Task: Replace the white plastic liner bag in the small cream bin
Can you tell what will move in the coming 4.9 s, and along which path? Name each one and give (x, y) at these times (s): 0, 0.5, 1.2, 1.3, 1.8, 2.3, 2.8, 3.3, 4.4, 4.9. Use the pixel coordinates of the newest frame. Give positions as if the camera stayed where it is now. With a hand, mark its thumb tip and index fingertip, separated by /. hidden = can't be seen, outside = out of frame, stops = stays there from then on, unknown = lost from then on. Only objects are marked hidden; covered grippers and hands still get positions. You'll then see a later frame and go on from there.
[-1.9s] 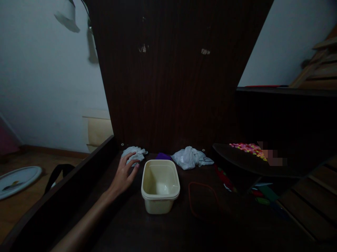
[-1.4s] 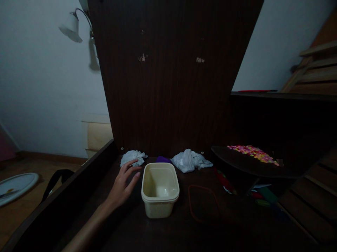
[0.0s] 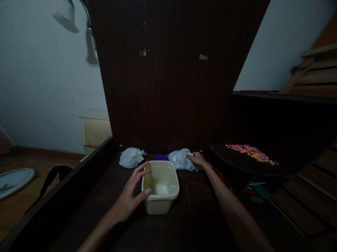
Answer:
white plastic liner bag: (182, 160) (186, 140) (157, 179) (157, 182) (159, 187) (162, 179) (160, 179) (156, 176) (155, 179) (153, 181)
left hand: (150, 188)/(152, 174) (151, 187)/(151, 171) (151, 188)/(149, 166) (151, 188)/(148, 165) (152, 182)/(153, 168) (163, 170)/(166, 161) (156, 163)/(160, 160) (154, 159)/(156, 161) (158, 163)/(155, 157) (154, 162)/(156, 157)
right hand: (187, 154)/(189, 155) (193, 128)/(194, 131) (178, 150)/(176, 147) (178, 154)/(173, 150) (174, 158)/(169, 154) (169, 173)/(164, 167) (167, 162)/(164, 165) (156, 167)/(155, 168) (159, 163)/(158, 167) (158, 168)/(159, 173)

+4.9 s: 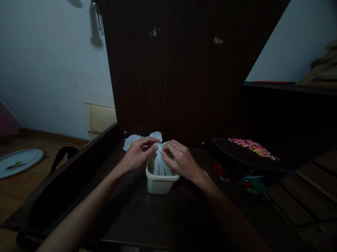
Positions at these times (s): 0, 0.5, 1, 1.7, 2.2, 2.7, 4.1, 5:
white plastic liner bag: (160, 158) (161, 159) (161, 159) (163, 158) (162, 158) (163, 152) (160, 157) (164, 155)
left hand: (158, 146)/(160, 143) (158, 144)/(157, 141) (161, 147)/(157, 140) (160, 145)/(154, 142) (159, 147)/(154, 143) (160, 145)/(157, 141) (157, 144)/(156, 141) (150, 139)/(146, 134)
right hand: (163, 152)/(163, 156) (163, 153)/(163, 152) (164, 151)/(164, 154) (167, 154)/(169, 153) (167, 155)/(171, 157) (166, 155)/(166, 154) (165, 154)/(162, 156) (181, 148)/(180, 150)

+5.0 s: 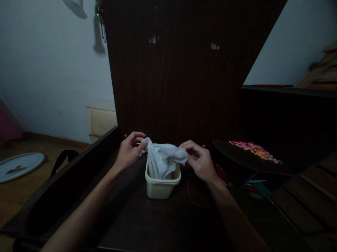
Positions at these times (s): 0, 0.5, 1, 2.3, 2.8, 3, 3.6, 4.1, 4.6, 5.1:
white plastic liner bag: (164, 158) (166, 144) (160, 163) (155, 155) (155, 133) (158, 132) (164, 138) (157, 177) (163, 175) (186, 186)
left hand: (149, 142)/(146, 137) (156, 145)/(150, 136) (158, 138)/(151, 134) (142, 146)/(135, 129) (162, 130)/(129, 95) (159, 120)/(128, 91) (117, 125)/(114, 124) (136, 183)/(138, 163) (167, 195)/(170, 150) (165, 176)/(165, 152)
right hand: (180, 151)/(180, 153) (189, 123)/(186, 125) (156, 149)/(156, 146) (151, 141)/(150, 140) (156, 139)/(160, 134) (166, 136)/(167, 135) (198, 136)/(202, 138) (191, 160)/(183, 163) (172, 160)/(173, 158) (207, 150)/(198, 154)

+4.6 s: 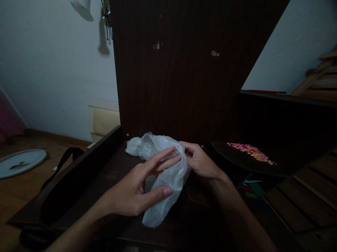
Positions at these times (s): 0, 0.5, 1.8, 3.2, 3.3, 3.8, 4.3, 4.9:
white plastic liner bag: (166, 172) (185, 182) (163, 180) (166, 175) (166, 174) (167, 175) (168, 177) (164, 180)
left hand: (169, 188)/(173, 149) (166, 173)/(167, 151) (150, 152)/(152, 144) (146, 153)/(145, 154) (144, 151)/(142, 152) (145, 165)/(147, 158) (146, 182)/(148, 179) (143, 158)/(143, 159)
right hand: (174, 159)/(174, 157) (205, 151)/(197, 154) (177, 165)/(173, 165) (178, 154)/(175, 152) (177, 154)/(175, 152) (170, 147)/(169, 146) (178, 152)/(178, 156) (183, 186)/(187, 192)

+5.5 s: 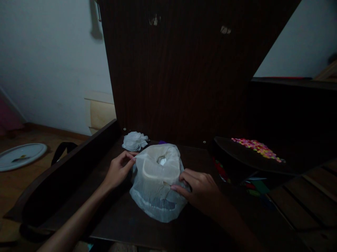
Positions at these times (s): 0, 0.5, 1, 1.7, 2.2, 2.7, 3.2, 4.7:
white plastic liner bag: (159, 181) (159, 177) (158, 179) (166, 173) (160, 179) (161, 179) (161, 169) (159, 181)
small cream bin: (160, 178) (160, 176) (161, 176) (164, 172) (161, 177) (162, 178) (162, 170) (160, 179)
left hand: (136, 158)/(134, 161) (150, 144)/(148, 146) (150, 146)/(148, 145) (159, 190)/(169, 190) (144, 187)/(145, 181) (147, 192)/(157, 187) (168, 190)/(171, 180) (151, 187)/(149, 161)
right hand: (175, 185)/(182, 186) (161, 199)/(166, 206) (182, 161)/(180, 163) (179, 144)/(178, 147) (178, 149)/(177, 153) (172, 146)/(173, 151) (180, 148)/(181, 155) (167, 190)/(177, 148)

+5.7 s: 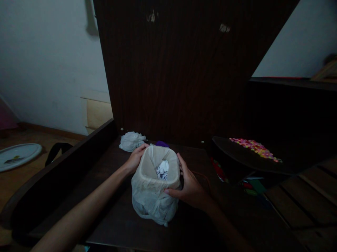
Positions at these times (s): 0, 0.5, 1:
left hand: (152, 147)/(150, 151) (134, 145)/(134, 149) (138, 157)/(139, 151)
right hand: (165, 193)/(178, 153) (171, 188)/(177, 151) (153, 152)/(148, 148)

